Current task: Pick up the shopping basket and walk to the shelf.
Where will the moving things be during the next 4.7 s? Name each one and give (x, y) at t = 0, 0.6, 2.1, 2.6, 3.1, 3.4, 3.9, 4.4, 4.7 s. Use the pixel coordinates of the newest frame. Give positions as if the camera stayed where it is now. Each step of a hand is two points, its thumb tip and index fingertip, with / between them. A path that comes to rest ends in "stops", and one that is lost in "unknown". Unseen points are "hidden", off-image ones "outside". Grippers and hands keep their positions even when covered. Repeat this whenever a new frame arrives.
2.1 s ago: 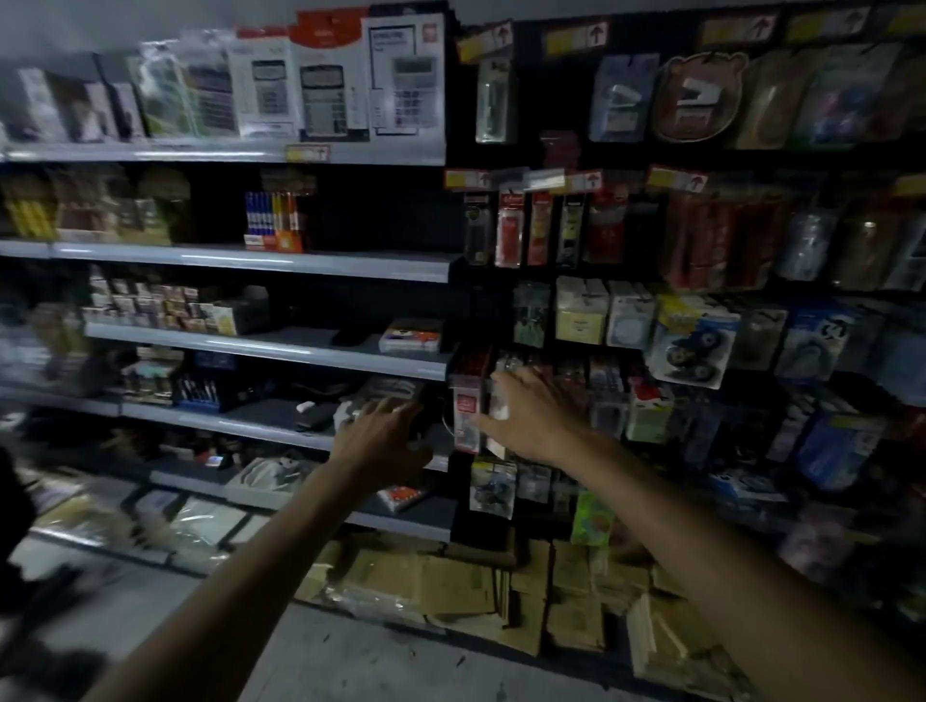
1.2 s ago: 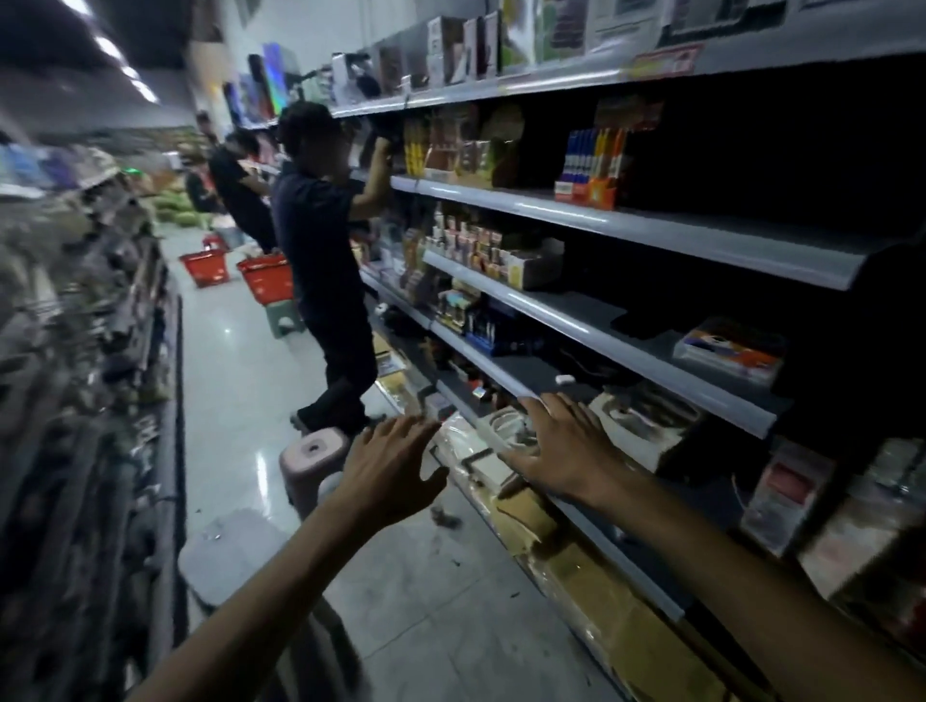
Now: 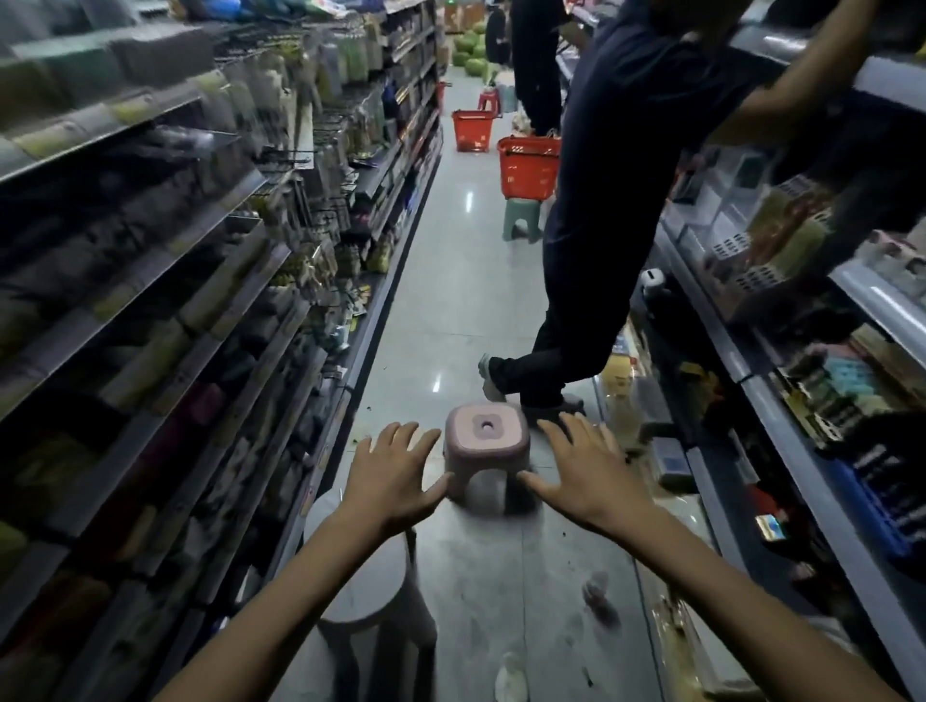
left hand: (451, 474)/(436, 431) (407, 341)/(394, 322) (414, 160)/(411, 157) (417, 130)/(415, 131) (423, 107)/(421, 112) (428, 101)/(426, 101) (435, 91)/(434, 91) (445, 84)/(443, 86) (451, 71)/(450, 73)
right hand: (521, 469)/(543, 416) (449, 324)/(460, 308) (442, 165)/(453, 167) (444, 130)/(453, 132) (448, 112)/(456, 114) (448, 103)/(455, 105) (451, 91)/(457, 92) (459, 83)/(465, 85) (464, 72)/(468, 74)

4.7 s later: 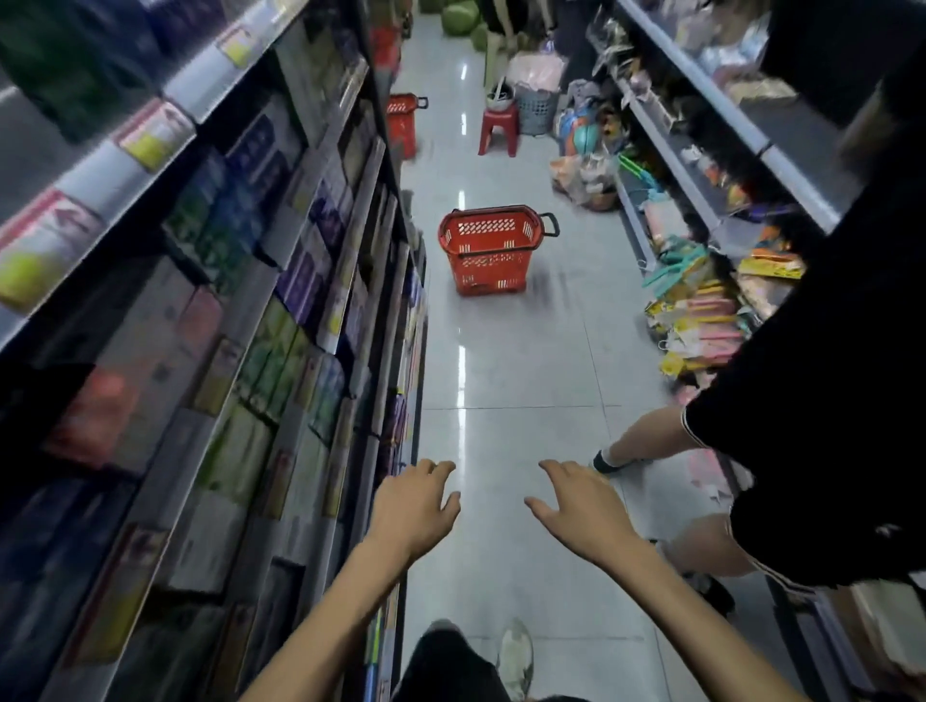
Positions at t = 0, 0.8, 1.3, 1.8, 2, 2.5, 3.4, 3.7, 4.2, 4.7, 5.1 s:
red plastic shopping basket: (491, 249) (491, 249) (491, 249) (491, 249) (491, 249) (495, 254) (506, 234) (526, 183) (578, 132) (615, 134) (629, 155)
bunch of packaged scissors: hidden hidden (480, 261) (480, 261) (480, 261) (480, 261) (492, 239) (509, 187) (554, 133) (591, 130) (615, 150)
left hand: (456, 488)/(450, 460) (480, 236)/(471, 238) (497, 176)/(484, 188) (478, 191)/(468, 185) (472, 206)/(462, 201) (456, 238)/(443, 226) (460, 208)/(450, 192) (474, 144)/(463, 133) (522, 73)/(517, 71) (581, 65)/(592, 47) (629, 79)/(653, 66)
right hand: (530, 495)/(543, 462) (521, 237)/(532, 235) (538, 180)/(549, 179) (526, 180)/(528, 168) (527, 197)/(528, 187) (530, 225)/(536, 212) (547, 199)/(556, 197) (574, 142)/(586, 140) (637, 93)/(653, 93) (659, 112)/(681, 109) (637, 140)/(658, 140)

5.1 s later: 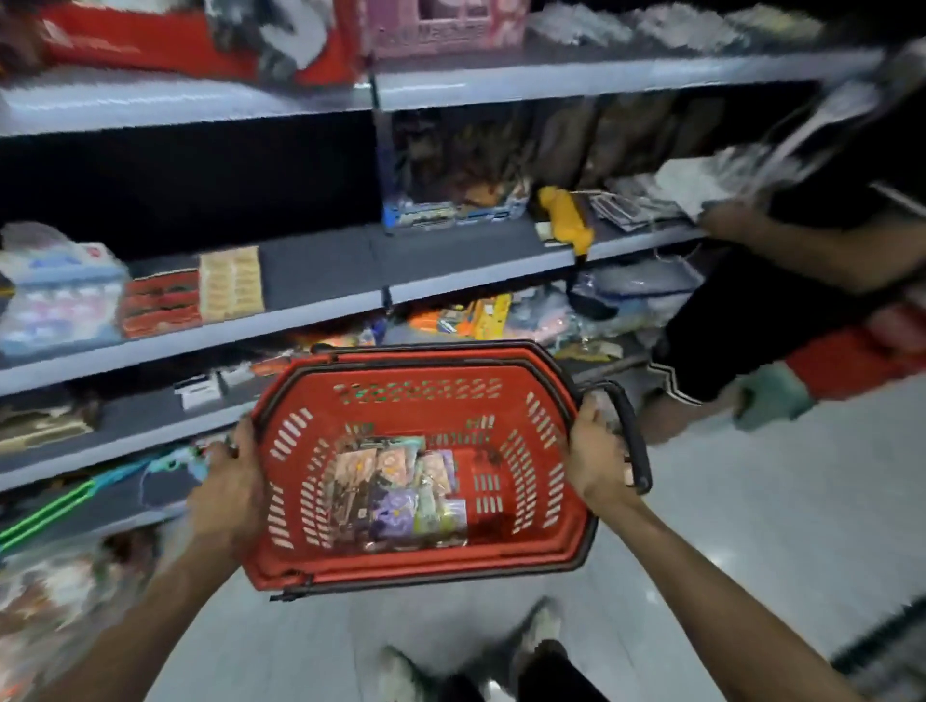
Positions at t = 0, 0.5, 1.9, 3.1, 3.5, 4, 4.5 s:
red plastic shopping basket: (420, 466) (705, 506) outside outside outside outside outside
bunch of packaged scissors: (396, 494) (630, 506) outside outside outside outside outside
left hand: (256, 475)/(241, 421) (571, 407)/(578, 374) outside outside outside outside outside
right hand: (567, 432)/(595, 397) (897, 588)/outside outside outside outside outside outside

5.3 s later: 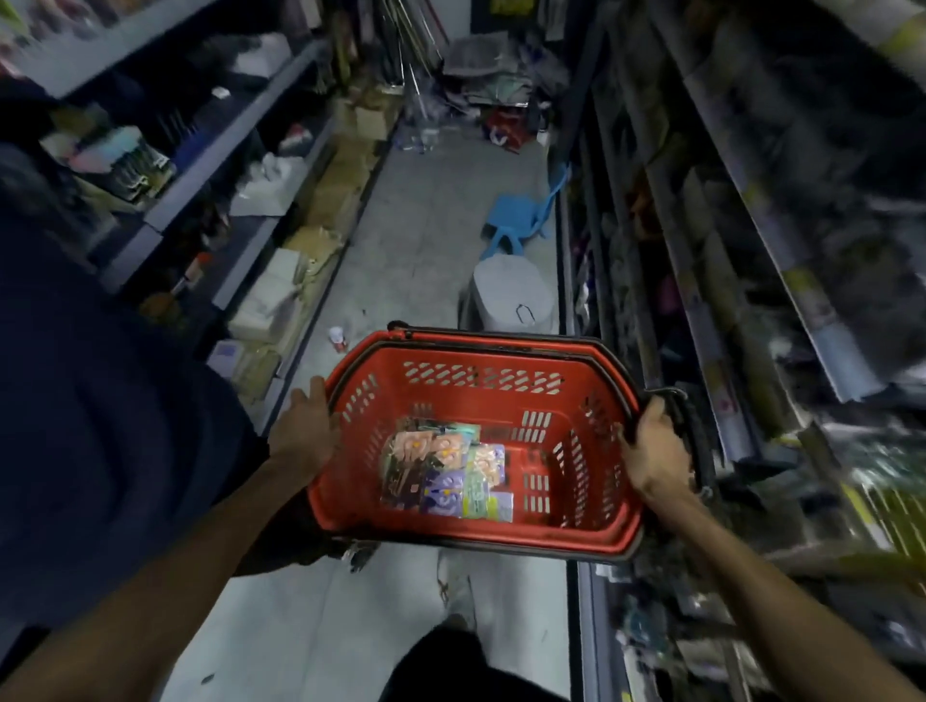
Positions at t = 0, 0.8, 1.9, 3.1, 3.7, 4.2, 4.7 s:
red plastic shopping basket: (477, 443) (451, 228) (386, 114) (366, 82) (373, 74) (412, 50) (426, 68)
bunch of packaged scissors: (446, 472) (428, 246) (366, 125) (370, 90) (382, 80) (430, 54) (438, 72)
left hand: (336, 416)/(318, 399) (339, 237)/(322, 220) (310, 118)/(291, 117) (334, 105)/(324, 104) (375, 92)/(370, 93) (449, 55)/(451, 55) (456, 76)/(459, 74)
right hand: (618, 427)/(651, 420) (531, 201)/(547, 184) (435, 83)/(452, 78) (372, 56)/(367, 47) (351, 56)/(336, 47) (367, 41)/(352, 41) (385, 61)/(378, 68)

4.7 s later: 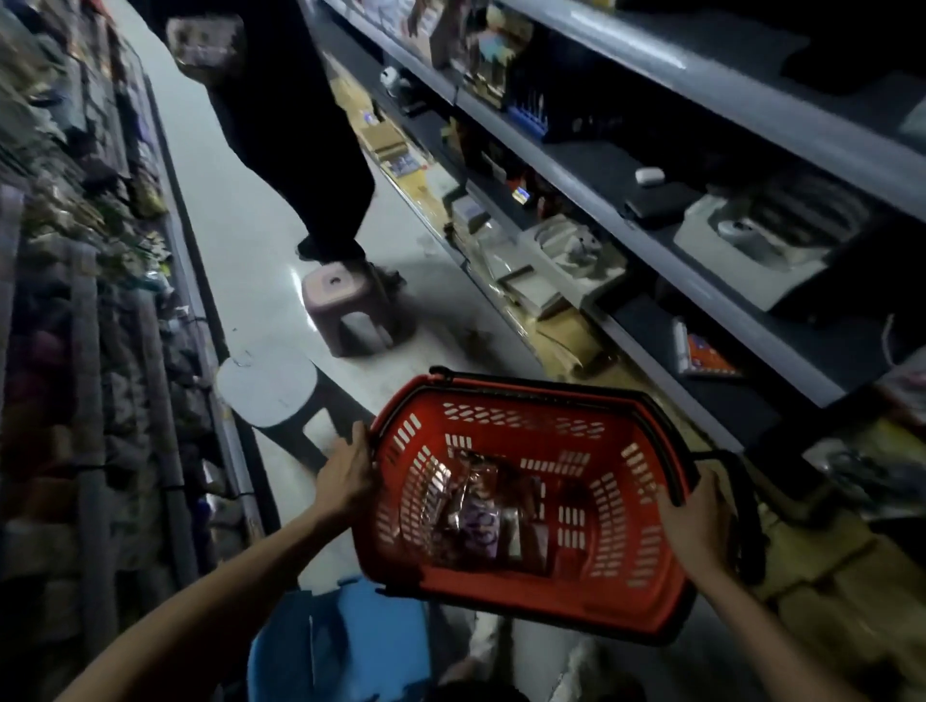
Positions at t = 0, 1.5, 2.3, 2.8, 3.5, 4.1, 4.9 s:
red plastic shopping basket: (524, 504) (632, 634) (594, 605) (568, 585) (381, 405) (279, 328) (196, 330)
bunch of packaged scissors: (485, 511) (589, 610) (559, 599) (537, 591) (381, 444) (293, 375) (220, 372)
left hand: (388, 459)/(369, 446) (553, 608)/(537, 590) unknown
right hand: (655, 485)/(673, 483) outside/(725, 700) unknown

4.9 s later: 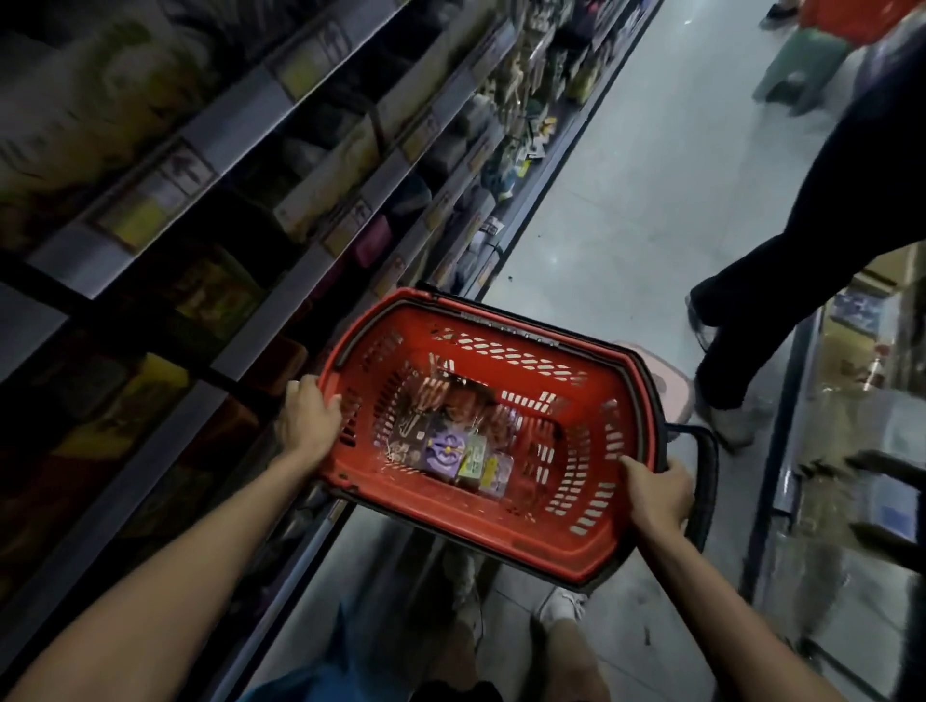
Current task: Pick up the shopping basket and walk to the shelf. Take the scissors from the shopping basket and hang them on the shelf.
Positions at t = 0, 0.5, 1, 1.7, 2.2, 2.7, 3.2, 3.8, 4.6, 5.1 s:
red plastic shopping basket: (489, 434) (456, 425) (444, 408) (433, 396) (430, 392) (436, 386) stops
bunch of packaged scissors: (459, 437) (434, 434) (427, 426) (421, 417) (415, 411) (415, 411) (414, 402) (412, 407) (422, 396) (428, 374)
left hand: (337, 397)/(320, 390) (316, 453)/(287, 442) (356, 461)/(339, 461) (376, 453)/(366, 451) (377, 460)/(348, 451) (377, 453)/(375, 444) (375, 452)/(374, 443) (375, 452)/(376, 443) (379, 447)/(376, 443) (409, 384)/(413, 380)
right hand: (623, 458)/(637, 464) (585, 417)/(606, 413) (557, 422)/(581, 423) (533, 430)/(559, 417) (483, 453)/(480, 428) (408, 422)/(427, 411) (399, 423)/(425, 404) (386, 396)/(402, 404) (460, 398)/(453, 397) (468, 376)/(467, 374)

